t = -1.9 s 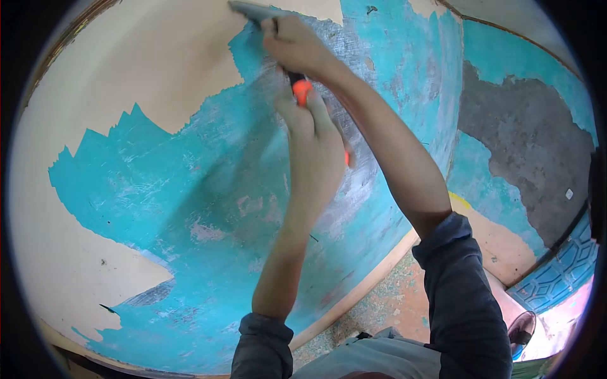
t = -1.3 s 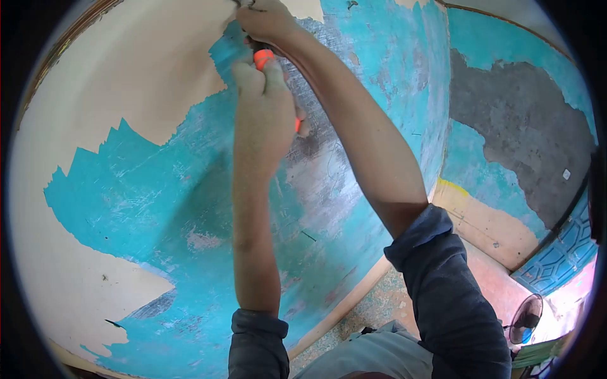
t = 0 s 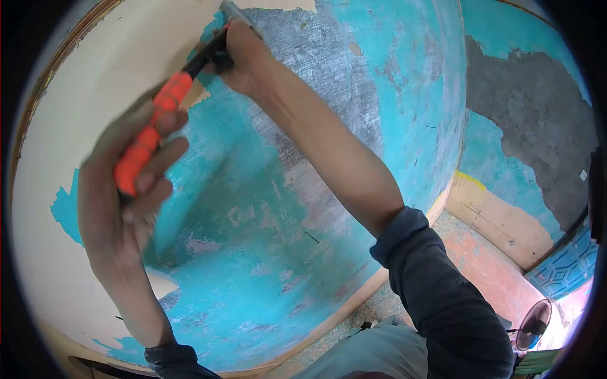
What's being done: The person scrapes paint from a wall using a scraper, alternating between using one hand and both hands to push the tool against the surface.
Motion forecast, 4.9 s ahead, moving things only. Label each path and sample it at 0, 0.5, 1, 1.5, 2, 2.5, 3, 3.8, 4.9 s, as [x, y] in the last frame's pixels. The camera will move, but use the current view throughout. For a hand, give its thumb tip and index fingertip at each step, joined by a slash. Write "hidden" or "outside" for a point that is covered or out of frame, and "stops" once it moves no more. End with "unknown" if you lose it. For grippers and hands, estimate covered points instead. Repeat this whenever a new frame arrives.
long paint scraper with orange and black handle: [193, 68] [191, 89] [203, 71] [165, 94] [126, 74] [140, 70] [204, 91] [231, 58] [243, 98]
left hand: [134, 109]/[176, 91] [138, 137]/[175, 124] [154, 108]/[169, 110] [119, 144]/[136, 148] [77, 110]/[82, 131] [103, 125]/[89, 87] [185, 137]/[181, 129] [222, 106]/[236, 76] [267, 161]/[257, 124]
right hand: [231, 16]/[214, 30] [225, 28]/[212, 41] [230, 25]/[214, 39] [213, 49]/[223, 39] [154, 64]/[163, 56] [161, 71]/[178, 53] [196, 69]/[220, 64] [226, 57]/[223, 51] [214, 78]/[237, 69]

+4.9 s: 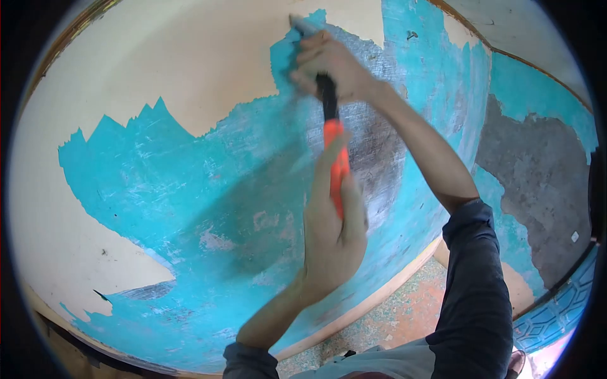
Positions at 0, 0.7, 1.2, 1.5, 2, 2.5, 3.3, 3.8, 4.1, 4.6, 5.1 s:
long paint scraper with orange and black handle: [330, 109] [351, 114] [354, 78] [344, 102] [341, 59] [342, 30] [247, 55] [284, 37] [312, 33] [245, 10] outside
left hand: [352, 175]/[344, 138] [377, 179]/[367, 138] [384, 138]/[373, 101] [371, 161]/[366, 125] [373, 114]/[366, 79] [385, 71]/[376, 42] [201, 87]/[221, 71] [304, 49]/[285, 90] [327, 60]/[313, 66] [178, 7]/[170, 33] outside
right hand: [296, 79]/[320, 79] [312, 71]/[321, 73] [308, 43]/[323, 45] [302, 66]/[312, 65] [304, 42]/[323, 44] [303, 15]/[314, 20] [254, 54]/[254, 34] [270, 41]/[282, 28] [281, 30]/[286, 21] [255, 20]/[259, 13] [278, 10]/[283, 4]

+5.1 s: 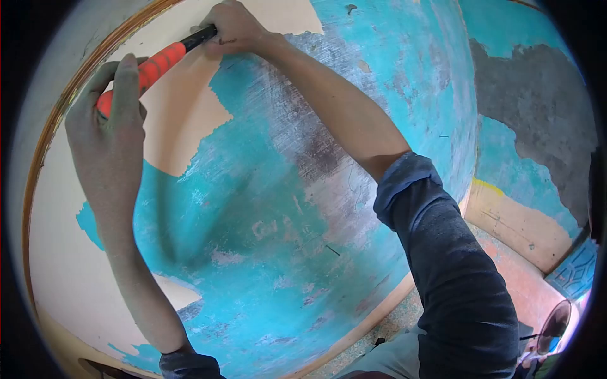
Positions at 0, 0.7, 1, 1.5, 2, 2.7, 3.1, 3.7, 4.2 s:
long paint scraper with orange and black handle: [193, 42] [251, 74] [305, 82] [332, 132] [326, 57] [312, 13] [298, 7] [309, 17] [311, 24]
left hand: [132, 63]/[134, 79] [249, 123]/[267, 121] [307, 136]/[294, 122] [288, 63]/[307, 69] [280, 15]/[297, 19] outside outside outside outside/[292, 2]
right hand: [202, 47]/[206, 39] [273, 67]/[264, 26] [306, 77]/[299, 58] [308, 96]/[317, 86] [347, 87]/[344, 65] [323, 34]/[322, 17] [299, 28]/[306, 10] [311, 32]/[313, 21] [312, 42]/[314, 31]

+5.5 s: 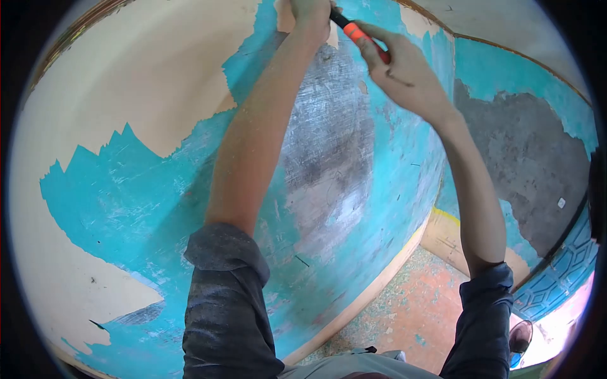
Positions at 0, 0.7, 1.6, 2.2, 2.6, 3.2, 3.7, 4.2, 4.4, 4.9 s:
long paint scraper with orange and black handle: [340, 21] [344, 26] [332, 24] [328, 11] [322, 9] [325, 45] [278, 80] [290, 135] [311, 156] [335, 63]
left hand: outside outside outside/[319, 3] outside outside [309, 11]/[314, 12] [269, 28]/[280, 39] [271, 66]/[284, 79] [278, 86]/[291, 100] [287, 10]/[311, 24]
right hand: [365, 45]/[358, 35] [380, 58]/[379, 62] [365, 47]/[356, 44] [353, 30]/[346, 16] [340, 36]/[338, 23] [342, 80]/[337, 47] [295, 135]/[289, 107] [307, 192]/[303, 150] [326, 195]/[327, 160] [355, 96]/[351, 71]

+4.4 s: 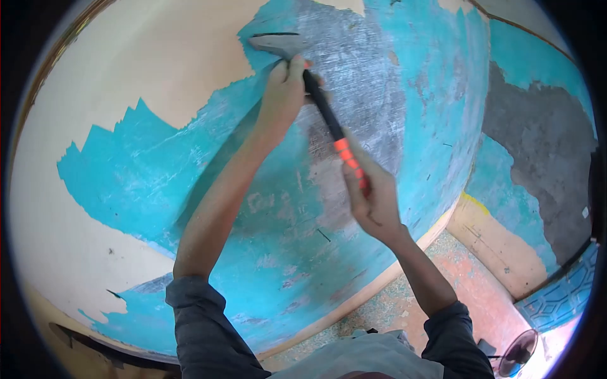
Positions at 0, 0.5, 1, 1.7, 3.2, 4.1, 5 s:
long paint scraper with orange and black handle: [333, 126] [359, 27] [355, 33] outside outside outside outside
left hand: [297, 53]/[312, 67] outside outside outside outside outside outside
right hand: [349, 168]/[350, 130] [379, 60]/[375, 34] [377, 66]/[365, 34] [351, 11]/outside [365, 0]/outside [379, 15]/[375, 9] [379, 19]/[372, 1]

